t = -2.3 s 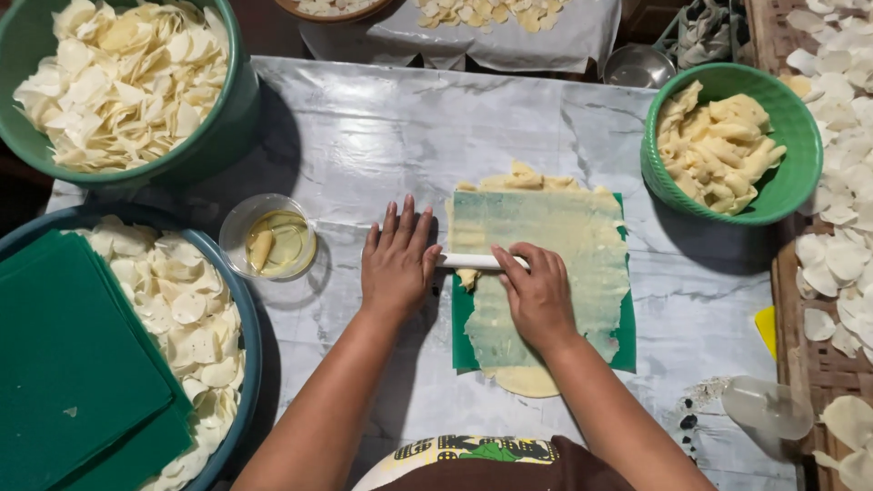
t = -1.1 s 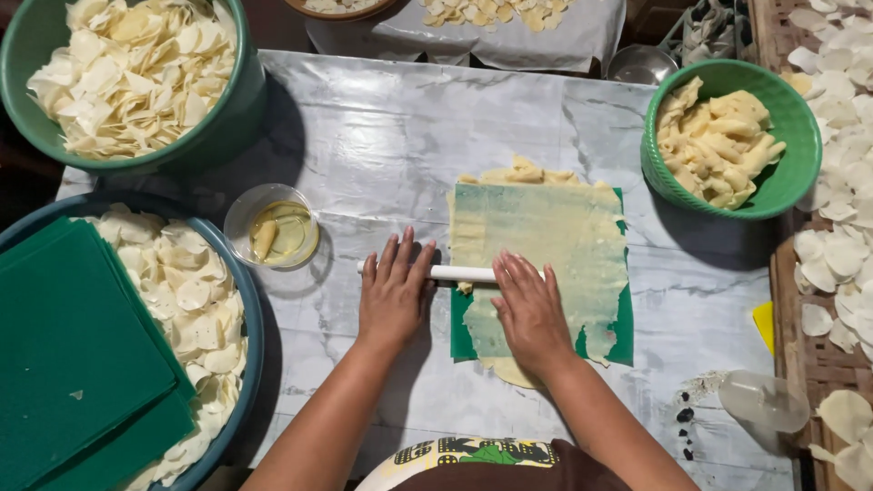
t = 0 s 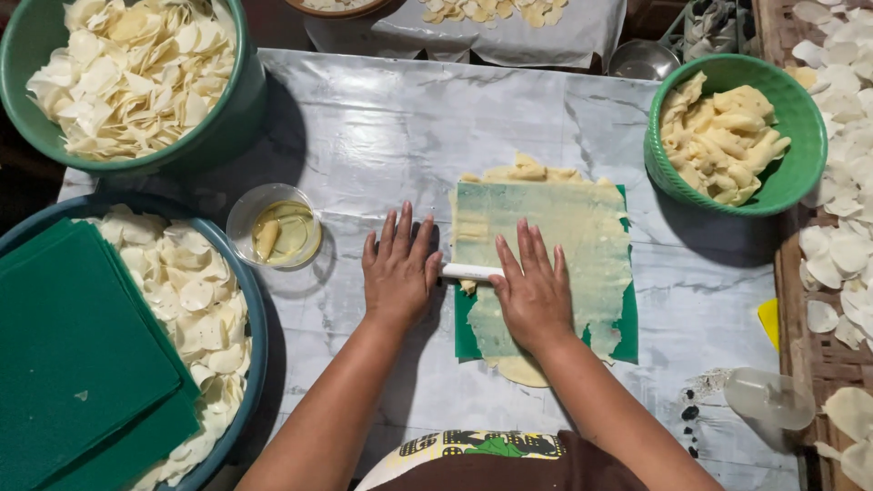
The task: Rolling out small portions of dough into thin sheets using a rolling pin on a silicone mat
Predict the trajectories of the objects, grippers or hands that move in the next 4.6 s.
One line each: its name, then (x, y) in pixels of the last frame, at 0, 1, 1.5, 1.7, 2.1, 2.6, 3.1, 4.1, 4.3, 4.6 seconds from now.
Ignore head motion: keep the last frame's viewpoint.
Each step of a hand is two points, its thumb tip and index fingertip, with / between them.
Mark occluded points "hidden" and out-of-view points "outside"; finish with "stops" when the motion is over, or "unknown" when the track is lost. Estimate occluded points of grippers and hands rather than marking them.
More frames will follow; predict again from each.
white rolling pin: (460, 271) (461, 301) (464, 270) (463, 267) (462, 278) (461, 275) (470, 306) (467, 265) (463, 264) (460, 219)
left hand: (440, 256)/(431, 219) (431, 314)/(440, 281) (432, 247)/(426, 248) (428, 245)/(416, 211) (434, 267)/(427, 231) (433, 261)/(419, 227) (446, 312)/(434, 273) (447, 207)/(428, 183) (452, 192)/(429, 165) (453, 173)/(429, 143)
right hand: (491, 276)/(498, 238) (500, 330)/(503, 287) (506, 282)/(507, 263) (485, 276)/(508, 232) (480, 305)/(506, 257) (494, 280)/(509, 245) (498, 319)/(503, 277) (501, 273)/(502, 265) (498, 275)/(501, 262) (493, 234)/(494, 218)

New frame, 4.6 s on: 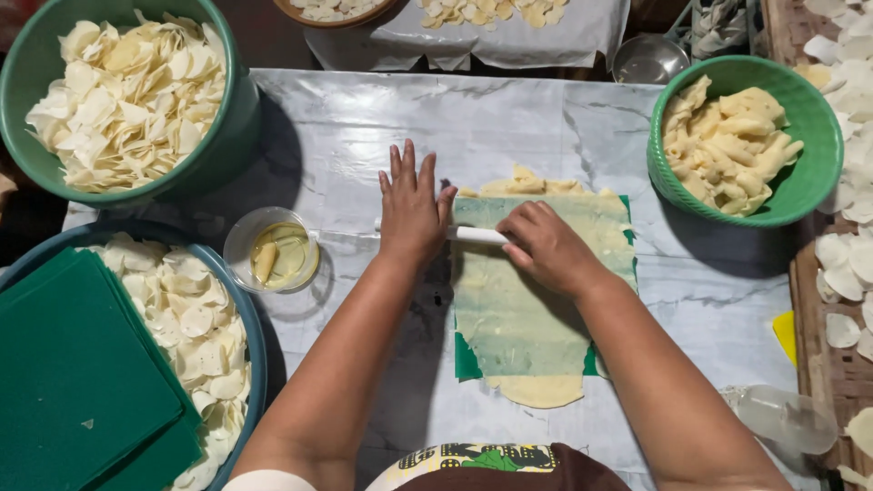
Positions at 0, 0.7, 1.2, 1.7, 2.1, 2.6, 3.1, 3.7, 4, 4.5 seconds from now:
white rolling pin: (467, 233) (464, 266) (471, 293) (476, 304) (476, 335) (531, 298) (515, 295) stops
small piece of dough: hidden hidden hidden hidden hidden hidden hidden (818, 145) outside (692, 313)
left hand: (458, 187)/(431, 156) (444, 258)/(432, 227) (443, 283)/(431, 246) (454, 280)/(438, 241) (424, 345)/(437, 320) (452, 319)/(468, 288) (462, 308)/(471, 289) stops
right hand: (500, 249)/(501, 232) (499, 270)/(518, 241) (497, 297)/(522, 257) (506, 288)/(523, 247) (522, 358)/(512, 320) (628, 324)/(620, 302) (810, 132)/(816, 138) (766, 153)/(788, 136) outside (636, 320)/(640, 296)

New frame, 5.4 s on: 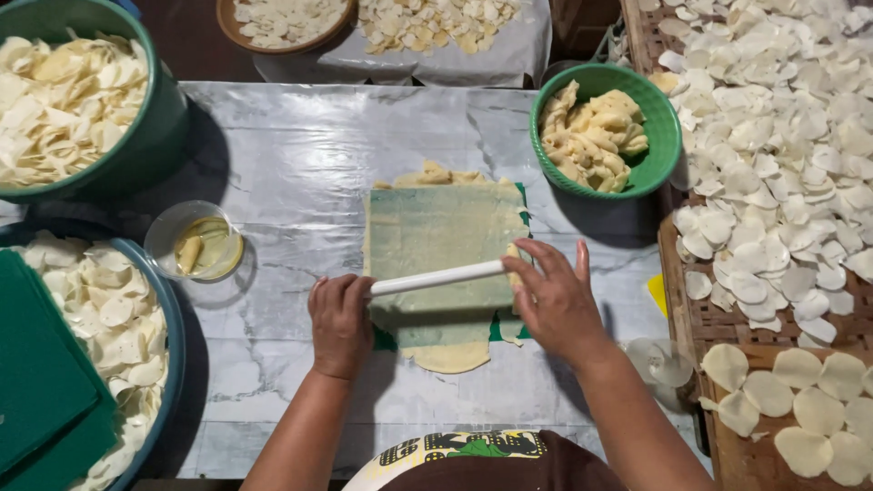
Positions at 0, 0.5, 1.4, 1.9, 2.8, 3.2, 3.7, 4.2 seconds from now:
white rolling pin: (424, 280) (493, 270) (475, 277) (480, 293) (492, 284) (491, 297) (496, 307) (490, 295)
green mat covered with thin dough: (450, 263) (450, 263) (431, 267) stops
left hand: (366, 301)/(372, 279) (363, 285)/(342, 265) (359, 334)/(357, 326) (442, 259)/(425, 231) (470, 257)/(453, 220) (463, 274)/(452, 232) (466, 268)/(448, 230) (464, 262)/(447, 223)
right hand: (518, 289)/(504, 266) (541, 303)/(529, 267) (528, 308)/(521, 282) (535, 305)/(522, 284) (528, 289)/(530, 263) (513, 306)/(535, 266) (524, 294)/(538, 303) (511, 286)/(538, 255)

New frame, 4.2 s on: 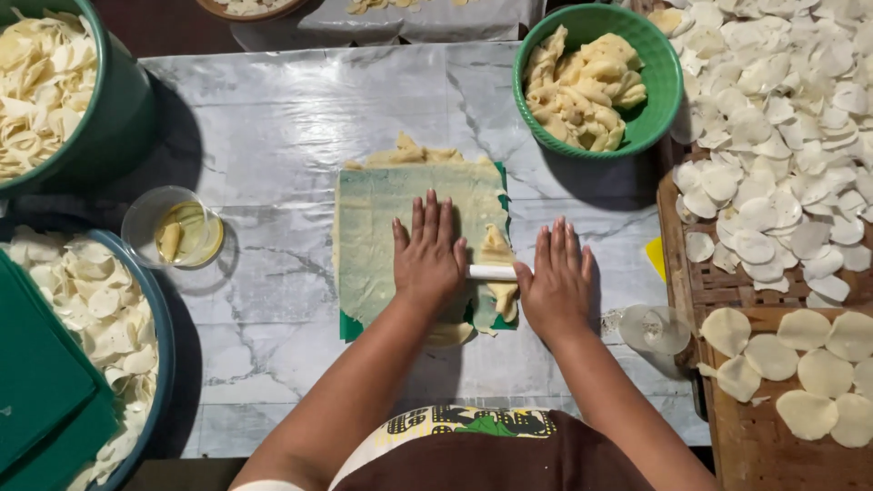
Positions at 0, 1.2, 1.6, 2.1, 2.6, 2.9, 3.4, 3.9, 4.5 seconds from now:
white rolling pin: (494, 273) (498, 261) (495, 275) (497, 283) (499, 305) (492, 298) (496, 304) (497, 289) (494, 295)
left hand: (466, 240)/(447, 201) (457, 248)/(443, 202) (462, 248)/(444, 206) (460, 247)/(444, 207) (460, 268)/(438, 228) (459, 248)/(435, 211) (462, 268)/(434, 224) (459, 257)/(435, 218) (456, 247)/(424, 206)
right hand: (516, 263)/(544, 230) (530, 272)/(531, 250) (524, 271)/(548, 234) (532, 263)/(548, 229) (531, 313)/(534, 286) (520, 280)/(546, 246) (530, 315)/(532, 287) (519, 309)/(536, 265) (530, 258)/(548, 221)

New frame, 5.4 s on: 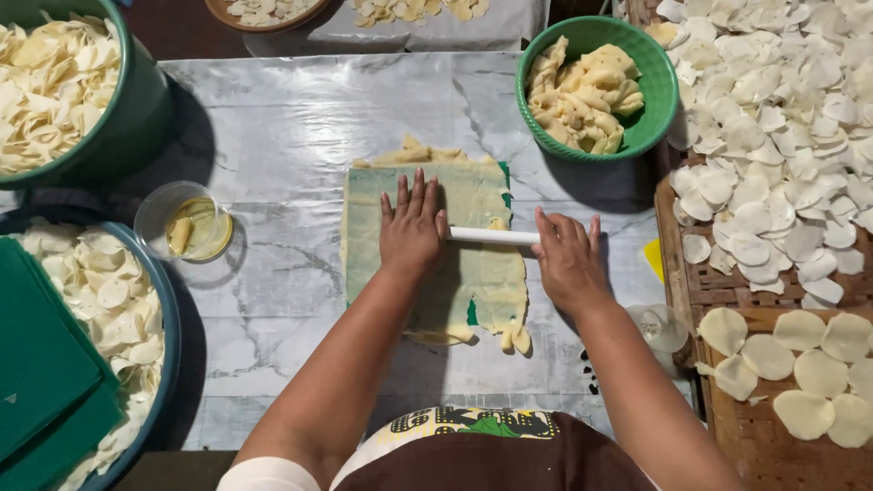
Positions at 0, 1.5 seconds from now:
white rolling pin: (491, 236) (473, 253)
left hand: (445, 213)/(433, 180) (456, 289)/(426, 250)
right hand: (535, 246)/(538, 211) (452, 274)/(457, 231)

